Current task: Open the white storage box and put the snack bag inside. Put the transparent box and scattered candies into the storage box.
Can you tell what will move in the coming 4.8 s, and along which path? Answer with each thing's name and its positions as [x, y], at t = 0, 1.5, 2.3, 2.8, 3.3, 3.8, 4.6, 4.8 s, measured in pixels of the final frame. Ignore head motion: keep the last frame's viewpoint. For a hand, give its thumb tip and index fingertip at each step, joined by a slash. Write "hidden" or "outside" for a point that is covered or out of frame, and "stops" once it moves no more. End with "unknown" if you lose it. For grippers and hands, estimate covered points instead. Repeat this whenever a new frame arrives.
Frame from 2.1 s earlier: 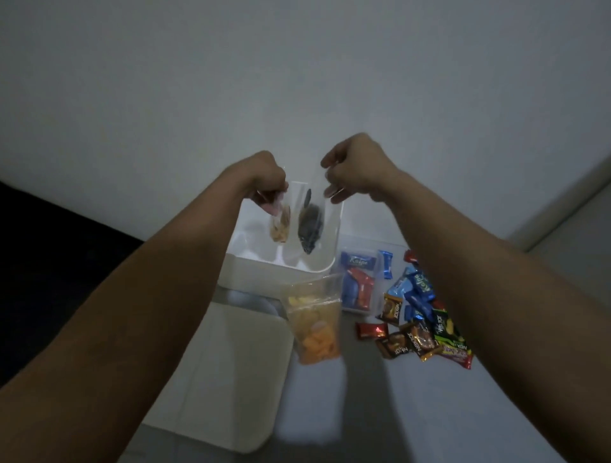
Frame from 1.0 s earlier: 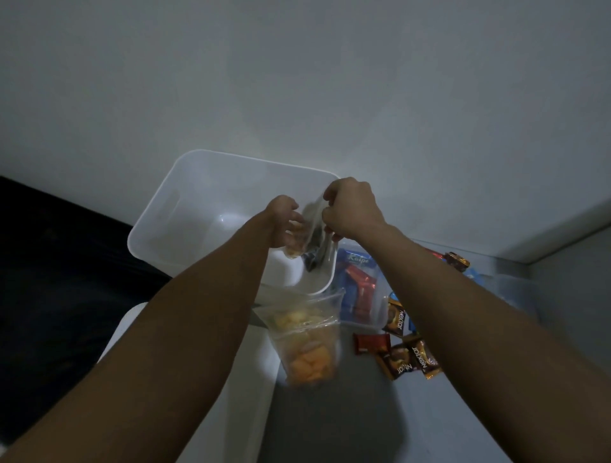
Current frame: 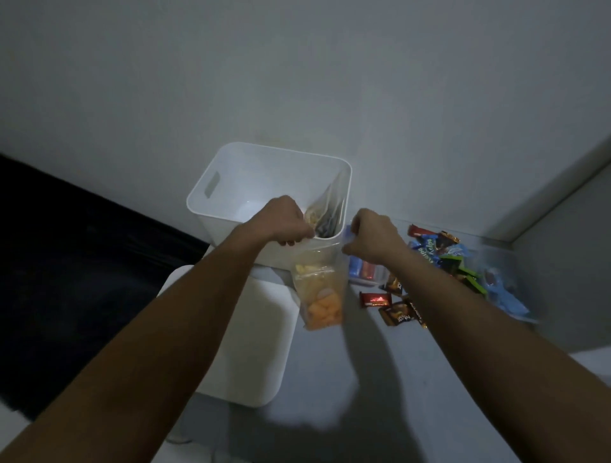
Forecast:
clear bag of yellow chips: [310, 273] [265, 182] [294, 206] [307, 223] [312, 232] [309, 226] stops
clear bag of orange snacks: [323, 304] [322, 177] [315, 222] [319, 226] [328, 223] [326, 222] hidden hidden
left hand: [311, 235]/[301, 238] [268, 113]/[264, 117] [277, 165]/[284, 170] [298, 188]/[299, 223] [325, 229]/[314, 233] [318, 216]/[304, 217] [464, 268]/[451, 266] [484, 285]/[475, 287]
right hand: [345, 248]/[352, 231] [346, 140]/[343, 147] [326, 197]/[323, 201] [324, 205]/[328, 206] [342, 210]/[341, 201] [346, 205]/[350, 204] [510, 276]/[516, 287] [526, 297]/[534, 299]

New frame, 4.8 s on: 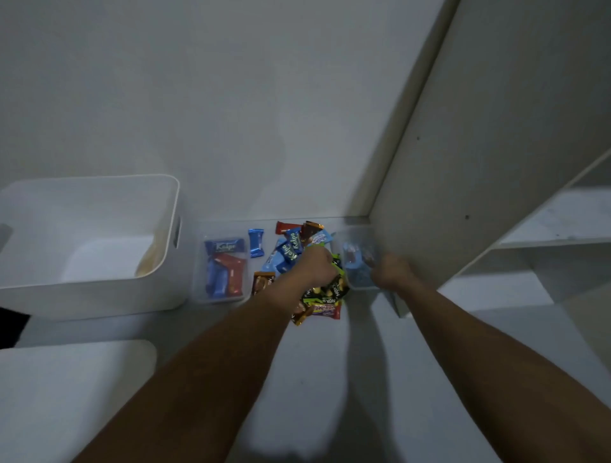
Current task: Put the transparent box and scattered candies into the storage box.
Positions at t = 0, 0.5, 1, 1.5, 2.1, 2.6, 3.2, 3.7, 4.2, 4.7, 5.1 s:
clear box of light blue candies: [357, 260] [359, 256] [356, 260] [305, 234] [226, 262] [226, 266] [248, 229] [185, 174] [64, 198] [81, 254] [85, 265]
clear box of red and blue wafers: [223, 268] [223, 268] [223, 268] [223, 268] hidden hidden [257, 264] [202, 220] [94, 244] hidden hidden
left hand: [332, 271]/[328, 274] [354, 276]/[353, 275] [338, 279]/[334, 277] [276, 254]/[282, 256] [210, 279]/[198, 273] [206, 273]/[206, 286] [223, 233]/[225, 242] [147, 187]/[151, 191] [6, 213]/[10, 216] [32, 268]/[40, 265] outside
right hand: [371, 270]/[381, 269] [365, 280]/[388, 267] [358, 257]/[377, 277] [331, 246]/[332, 245] [254, 276]/[254, 276] [232, 274]/[235, 272] [259, 236]/[264, 240] [191, 191]/[209, 194] [53, 218]/[86, 215] [76, 275]/[97, 268] [85, 274]/[89, 273]

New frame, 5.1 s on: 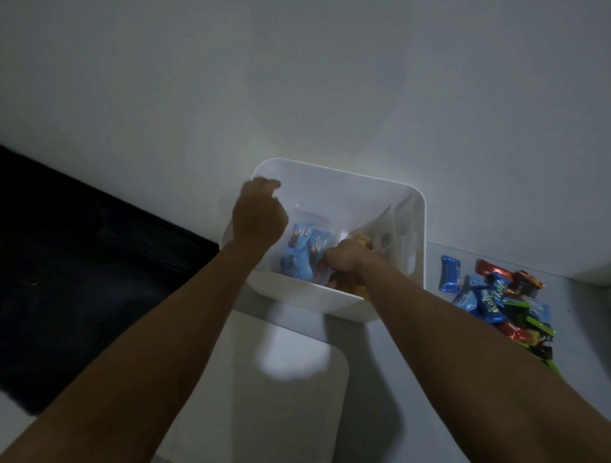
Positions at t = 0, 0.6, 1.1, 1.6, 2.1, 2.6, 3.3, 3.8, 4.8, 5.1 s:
clear box of light blue candies: [305, 248] [280, 240] [278, 234] stops
handful of brown and red candies: [447, 362] [447, 362] [447, 362] [447, 362] [447, 362] [438, 347] [446, 346] [452, 324] [329, 255] [330, 248]
handful of yellow and black-green candies: [516, 388] [516, 388] [516, 388] [516, 388] [516, 388] [505, 385] [506, 374] [518, 334] [358, 255] [329, 265]
left hand: [266, 205]/[268, 186] [244, 199]/[244, 194] [291, 214]/[280, 185] [447, 251]/[433, 233] [511, 410]/[491, 349] [487, 410]/[478, 335] [469, 369]/[476, 364] [496, 353]/[491, 347] [354, 231]/[349, 245] [365, 222]/[357, 242]
right hand: [318, 264]/[320, 263] [298, 254]/[299, 254] [349, 243]/[352, 248] [478, 264]/[470, 264] [551, 389]/[548, 359] [520, 426]/[523, 357] [534, 402]/[526, 373] [546, 364]/[536, 342] [383, 225]/[390, 229] [424, 220]/[429, 224]

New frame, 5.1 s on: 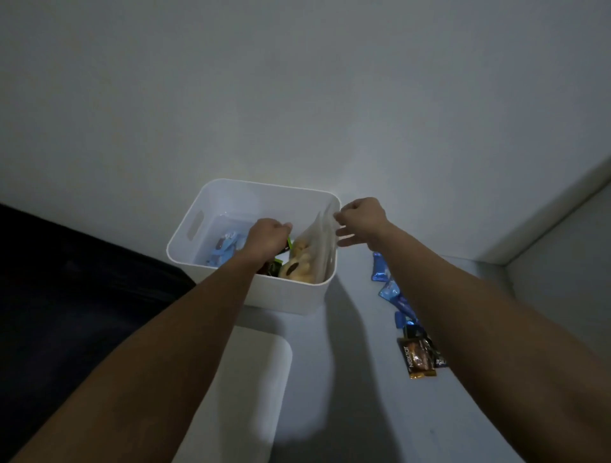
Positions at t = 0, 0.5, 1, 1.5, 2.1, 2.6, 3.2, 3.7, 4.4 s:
handful of blue, brown and green candies: [411, 347] [411, 347] [410, 345] [400, 329] [405, 276] [336, 223] [274, 252] [279, 255] [279, 255]
handful of black-green candies: [452, 324] [452, 324] [438, 336] [438, 335] [453, 275] [379, 221] [292, 263] stops
left hand: [290, 223]/[287, 241] [413, 259]/[401, 245] [435, 381]/[428, 310] [413, 339]/[417, 323] [419, 290]/[416, 276] [347, 243]/[342, 227] [281, 240]/[268, 226] [359, 232]/[350, 224] [389, 339]/[367, 289]
right hand: [336, 217]/[339, 220] [430, 272]/[434, 276] [445, 361]/[443, 309] [443, 342]/[436, 323] [453, 291]/[456, 280] [373, 230]/[380, 219] [314, 227]/[309, 215] [388, 243]/[389, 238] [429, 353]/[425, 297]

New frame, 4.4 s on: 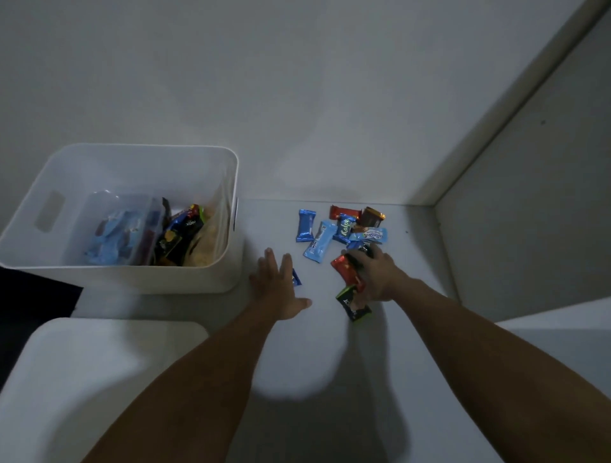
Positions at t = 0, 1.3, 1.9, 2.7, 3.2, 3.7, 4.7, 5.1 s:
handful of blue candies: [314, 235] [319, 246] [271, 183] [164, 234] stops
handful of black-green and blue candies: [357, 277] [360, 258] [319, 200] [187, 231] stops
handful of red and blue candies: [344, 221] [344, 221] [344, 221] [344, 221] [344, 221] [344, 221] [347, 234] [339, 254]
handful of light blue and brown candies: [370, 227] [370, 227] [370, 227] [370, 227] [370, 227] [370, 227] [365, 238] [364, 254]
left hand: [312, 300]/[286, 252] [309, 260]/[319, 245] [261, 196]/[267, 181] [121, 175]/[140, 191] [242, 168]/[238, 184] [340, 258]/[323, 219] [355, 253]/[349, 222] [330, 260]/[337, 248]
right hand: [350, 309]/[347, 251] [357, 271]/[356, 242] [309, 221]/[311, 182] [182, 202]/[197, 168] [289, 195]/[300, 183] [372, 240]/[380, 224] [371, 245]/[369, 225] [371, 262]/[371, 245]

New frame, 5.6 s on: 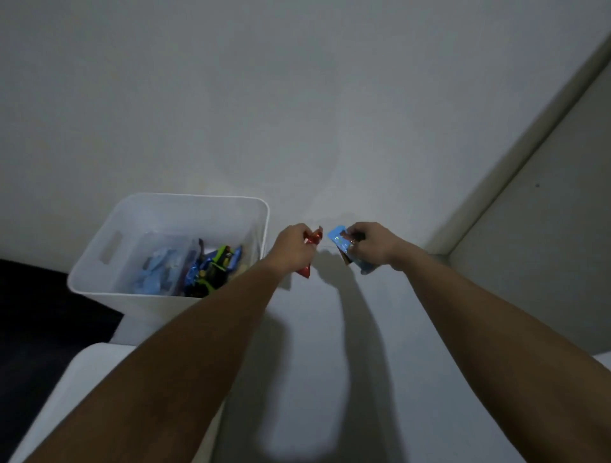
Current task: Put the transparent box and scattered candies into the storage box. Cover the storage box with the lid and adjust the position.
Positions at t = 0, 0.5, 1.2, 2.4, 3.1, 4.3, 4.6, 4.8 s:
white storage box lid: [95, 401] [95, 401] [95, 401] [173, 399] [154, 318] [211, 230] stops
handful of red and blue candies: [309, 250] [213, 242] [194, 270] [194, 270] hidden hidden hidden hidden
handful of light blue and brown candies: [345, 243] [254, 227] [211, 254] [211, 254] hidden hidden hidden hidden
left hand: [311, 243]/[313, 238] [212, 239]/[214, 235] [143, 222]/[153, 244] [56, 420]/[37, 413] outside [80, 236]/[85, 223] [81, 241]/[86, 225] [79, 242]/[83, 229]
right hand: [350, 249]/[346, 240] [237, 235]/[252, 227] [204, 244]/[208, 250] [183, 407]/[201, 400] [172, 340]/[181, 330] [258, 243]/[259, 243] [257, 251]/[249, 251] [253, 258]/[249, 248]

